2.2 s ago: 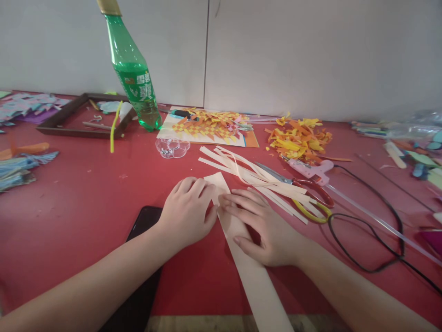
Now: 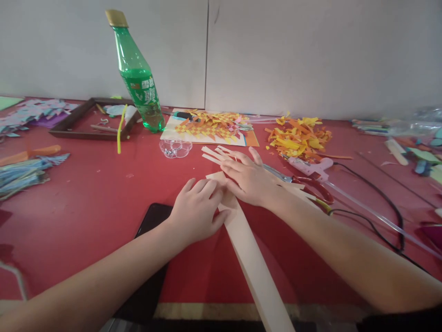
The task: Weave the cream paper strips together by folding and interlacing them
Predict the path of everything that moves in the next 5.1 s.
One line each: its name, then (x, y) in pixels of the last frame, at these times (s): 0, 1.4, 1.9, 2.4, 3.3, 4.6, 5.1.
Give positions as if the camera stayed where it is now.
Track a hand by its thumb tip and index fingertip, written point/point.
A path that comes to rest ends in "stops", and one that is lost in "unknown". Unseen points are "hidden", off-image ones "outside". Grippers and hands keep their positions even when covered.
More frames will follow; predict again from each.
wide folded cream paper strip: (246, 247) (220, 207) (221, 207) (220, 206) (224, 211) (224, 209) (227, 214)
left hand: (228, 210)/(222, 191) (212, 196)/(208, 177) (213, 199)/(212, 176) (219, 205)/(213, 179) (215, 206)/(211, 178) (219, 206)/(208, 177) (222, 210)/(216, 179)
right hand: (227, 178)/(219, 173) (280, 271)/(243, 252) (282, 277)/(242, 252) (282, 278)/(243, 253) (215, 212)/(209, 191) (268, 256)/(252, 235) (283, 237)/(270, 237)

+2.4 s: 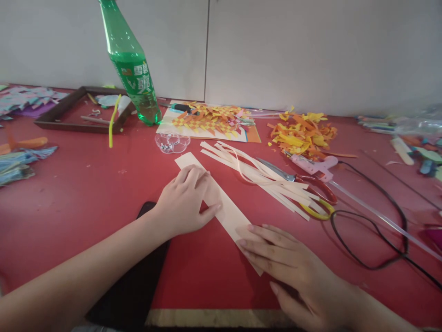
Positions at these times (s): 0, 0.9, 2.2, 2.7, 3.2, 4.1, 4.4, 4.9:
wide folded cream paper strip: (218, 205) (222, 211) (222, 208) (225, 213) (246, 233) (257, 256) (259, 253) (260, 258)
left hand: (217, 204)/(211, 176) (213, 205)/(209, 175) (217, 205)/(206, 174) (220, 209)/(214, 176) (209, 195)/(216, 185) (243, 202)/(230, 197) (239, 199)/(227, 206) (237, 199)/(232, 206)
right hand: (281, 281)/(241, 255) (213, 212)/(207, 188) (267, 259)/(251, 236) (284, 239)/(271, 239) (239, 211)/(240, 212) (237, 187)/(238, 191) (239, 189)/(240, 196) (240, 195)/(243, 199)

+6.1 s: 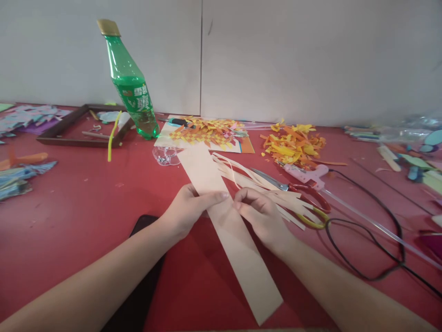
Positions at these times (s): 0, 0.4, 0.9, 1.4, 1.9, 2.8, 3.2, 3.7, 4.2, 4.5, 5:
wide folded cream paper strip: (226, 221) (224, 205) (216, 198) (189, 180) (206, 195) (250, 258) (253, 263) (258, 271) (255, 275) stops
left hand: (229, 193)/(227, 197) (223, 188)/(223, 189) (228, 196)/(225, 192) (193, 168)/(185, 163) (210, 183)/(211, 184) (229, 201)/(224, 197) (230, 206)/(223, 177) (230, 202)/(225, 209) (232, 209)/(228, 214) stops
right hand: (234, 204)/(238, 208) (237, 203)/(240, 207) (234, 205)/(238, 209) (236, 207)/(239, 210) (244, 190)/(250, 203) (238, 202)/(234, 216) (239, 201)/(226, 190) (235, 207)/(233, 200) (231, 209)/(234, 212) (231, 208)/(233, 211) (233, 211)/(234, 214)

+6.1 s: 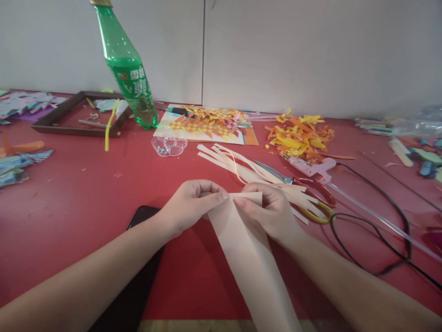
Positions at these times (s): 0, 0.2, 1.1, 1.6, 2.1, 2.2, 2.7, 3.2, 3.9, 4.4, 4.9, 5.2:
wide folded cream paper strip: (253, 266) (251, 264) (247, 253) (246, 244) (243, 242) (243, 242) (241, 236) (242, 234) (239, 227) (243, 225) (236, 218) (237, 216)
left hand: (231, 194)/(227, 202) (229, 192)/(226, 201) (227, 185)/(219, 197) (222, 179)/(224, 188) (225, 183)/(228, 179) (224, 182)/(227, 180) (227, 189)/(232, 188) (224, 183)/(225, 186) (227, 190)/(231, 189) (226, 188)/(230, 194) (227, 190)/(231, 187) (224, 186)/(228, 184)
right hand: (235, 197)/(244, 207) (236, 197)/(243, 205) (241, 190)/(238, 189) (242, 190)/(237, 186) (242, 188)/(238, 182) (243, 188)/(239, 183) (245, 187)/(239, 181) (244, 187)/(242, 186) (241, 191)/(237, 186) (245, 186)/(245, 188) (241, 191)/(236, 187) (243, 187)/(239, 186)

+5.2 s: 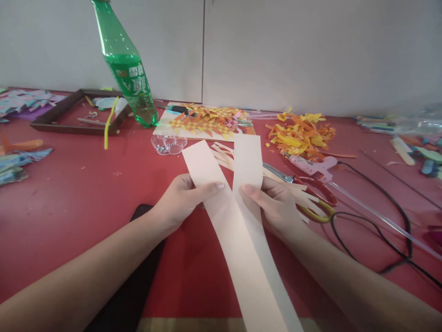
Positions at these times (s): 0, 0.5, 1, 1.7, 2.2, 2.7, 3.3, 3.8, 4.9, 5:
wide folded cream paper strip: (237, 215) (234, 210) (233, 209) (233, 200) (238, 197) (234, 192) (233, 184) (234, 186) (235, 181) (236, 181)
left hand: (224, 184)/(228, 183) (233, 198)/(234, 197) (230, 193)/(231, 193) (231, 196)/(233, 197) (234, 199)/(237, 203) (232, 198)/(232, 198) (233, 200)/(233, 205) (230, 194)/(227, 201) (235, 202)/(235, 202) (238, 211)/(237, 205)
right hand: (244, 186)/(240, 185) (244, 189)/(239, 185) (246, 187)/(242, 185) (240, 193)/(236, 192) (245, 189)/(242, 188) (241, 194)/(239, 193) (246, 192)/(241, 189) (246, 192)/(244, 192) (245, 193)/(245, 195) (246, 193)/(246, 195)

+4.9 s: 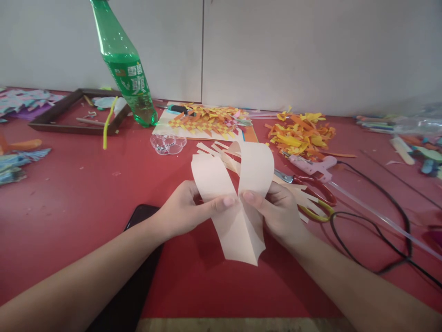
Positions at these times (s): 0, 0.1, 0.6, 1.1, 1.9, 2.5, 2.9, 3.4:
wide folded cream paper strip: (234, 181) (235, 181) (233, 179) (234, 179) (232, 177) (228, 176) (230, 173) (232, 171)
left hand: (234, 202)/(234, 201) (237, 211)/(237, 205) (234, 203)/(233, 199) (239, 215)/(236, 204) (234, 204)/(233, 197) (235, 207)/(236, 193) (233, 201)/(233, 194) (236, 206)/(238, 199)
right hand: (244, 193)/(244, 194) (245, 193)/(246, 195) (242, 196)/(241, 196) (244, 195)/(242, 195) (245, 190)/(245, 194) (240, 197)/(239, 199) (244, 191)/(243, 194) (252, 184)/(251, 199)

